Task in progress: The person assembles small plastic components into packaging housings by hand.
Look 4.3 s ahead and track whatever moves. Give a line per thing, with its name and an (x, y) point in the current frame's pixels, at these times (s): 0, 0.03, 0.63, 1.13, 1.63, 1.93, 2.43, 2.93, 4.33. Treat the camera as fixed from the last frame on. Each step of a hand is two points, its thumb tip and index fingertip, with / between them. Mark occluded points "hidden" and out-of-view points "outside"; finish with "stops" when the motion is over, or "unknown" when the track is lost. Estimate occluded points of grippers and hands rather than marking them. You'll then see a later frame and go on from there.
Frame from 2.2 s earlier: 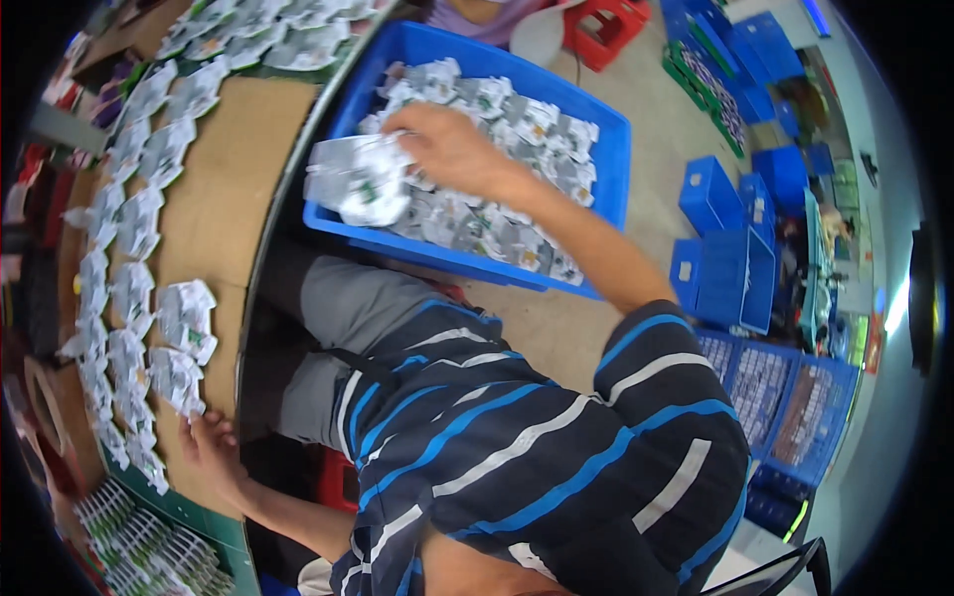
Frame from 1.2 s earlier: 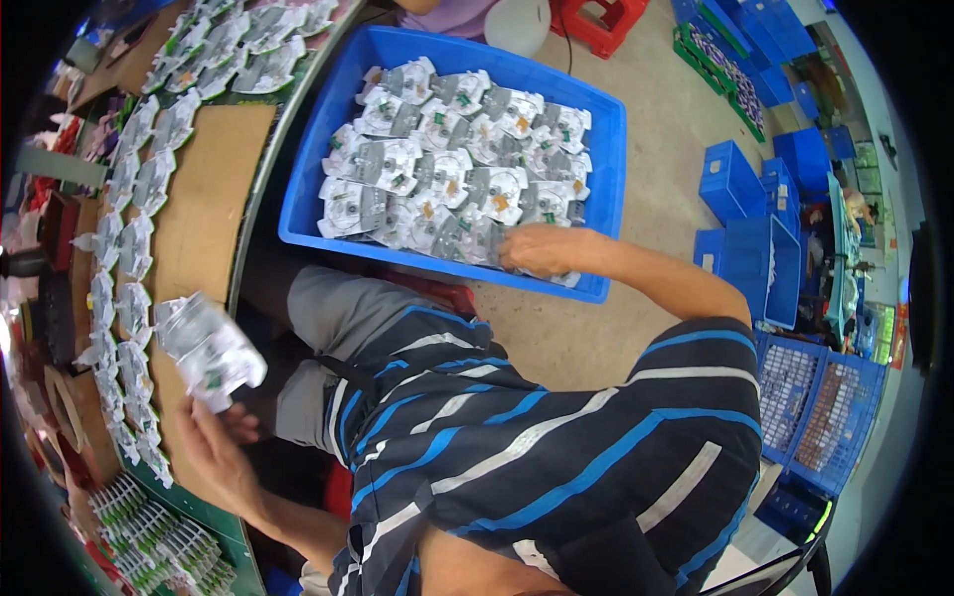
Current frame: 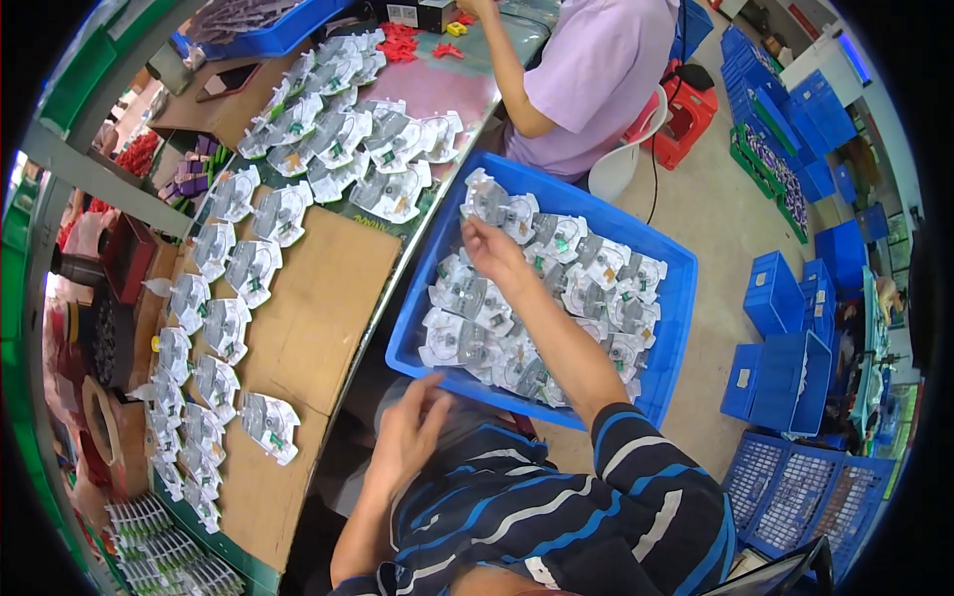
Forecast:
white and grey housing with green insert: (270, 426) (270, 426) (270, 426) (311, 407) (489, 249) stops
white and grey plastic housing: (203, 508) (203, 508) (203, 508) (204, 500) (206, 505) (343, 368) (556, 269) hidden hidden
white and grey plastic housing: (201, 472) (201, 472) (201, 472) (201, 472) (201, 472) (201, 472) (201, 472) (201, 472) (262, 401)
white and grey housing with green insert: (215, 387) (215, 387) (215, 387) (215, 387) (215, 387) (215, 387) (215, 387) (215, 387) (632, 274)
left hand: (446, 397)/(440, 374) (439, 411)/(434, 388) (256, 513)/(254, 512) (211, 526)/(220, 526) (216, 530)/(224, 526) (308, 404)/(315, 392) (532, 300)/(516, 280) (376, 438)/(378, 415) (253, 446)/(254, 428)
right hand: (474, 220)/(470, 222) (473, 216)/(468, 217) (347, 363)/(342, 353) (353, 395)/(332, 380) (514, 232)/(517, 228) (518, 251)/(522, 238) (551, 295)/(541, 300) (584, 244)/(571, 239) (616, 293)/(620, 281)

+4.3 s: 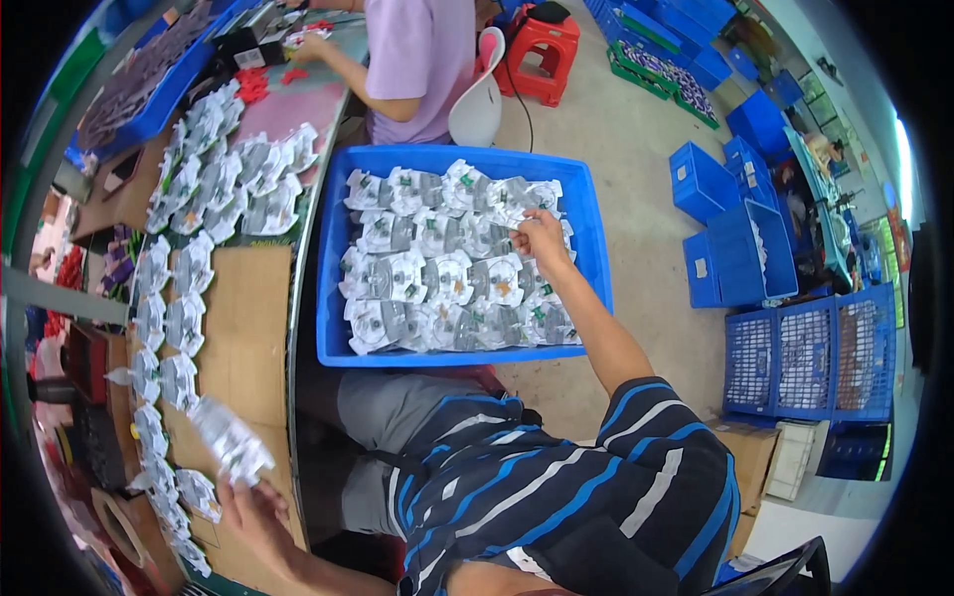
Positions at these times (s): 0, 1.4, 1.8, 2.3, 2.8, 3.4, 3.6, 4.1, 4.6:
white and grey housing with orange insert: (198, 495) (198, 495) (198, 495) (198, 495) (211, 506) (275, 412) (317, 370) (417, 273) (416, 227)
white and grey plastic housing: (192, 264) (192, 264) (192, 264) (192, 266) (231, 256) (374, 232) stops
left hand: (233, 481)/(231, 465) (450, 352)/(445, 335) (288, 492)/(282, 471) (221, 518)/(226, 511) (231, 530)/(239, 524) (281, 452)/(287, 448) (314, 412)/(319, 411) (421, 302)/(423, 306) (402, 335)/(400, 324)
right hand: (520, 225)/(522, 213) (537, 205)/(531, 206) (528, 195)/(518, 193) (229, 285)/(219, 274) (271, 278)/(270, 276) (402, 252)/(399, 251) (390, 255)/(384, 252) (447, 261)/(447, 250) (428, 208)/(430, 204)

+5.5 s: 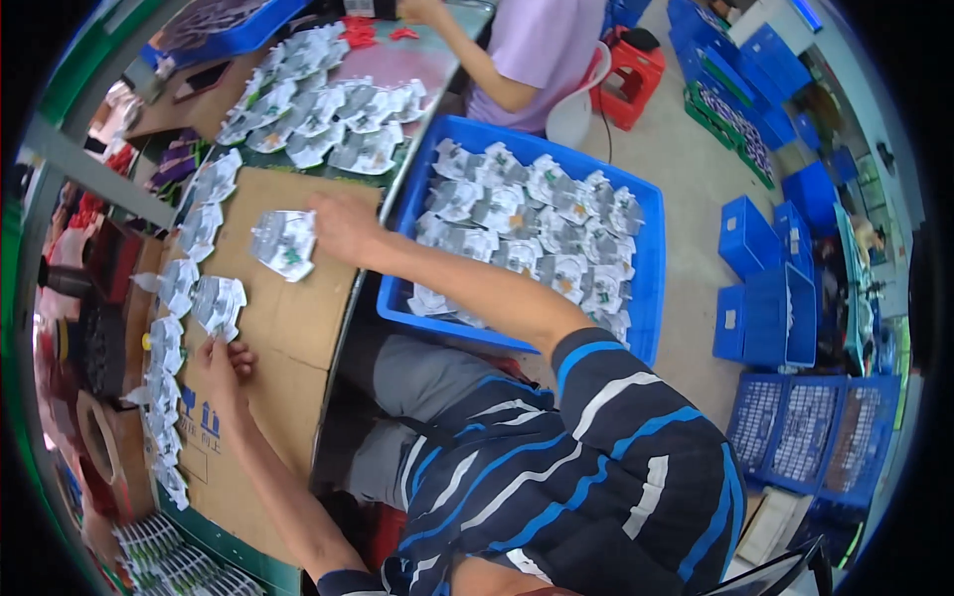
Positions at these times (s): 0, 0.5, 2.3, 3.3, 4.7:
white and grey housing with green insert: (219, 305) (318, 306) hidden hidden hidden
white and grey housing with green insert: (285, 243) (553, 229) hidden (551, 223) (551, 223)
white and grey plastic housing: (171, 484) (171, 484) (173, 477) (233, 441) (443, 285)
white and grey plastic housing: (161, 396) (161, 396) (161, 396) (531, 272) (468, 249)
left hand: (217, 335)/(219, 334) (300, 350)/(300, 343) (187, 499)/(183, 507) (229, 477)/(224, 463) (422, 253)/(422, 240)
right hand: (318, 224)/(317, 218) (583, 219)/(572, 210) (234, 367)/(241, 363) (563, 259)/(556, 248) (442, 290)/(443, 302)

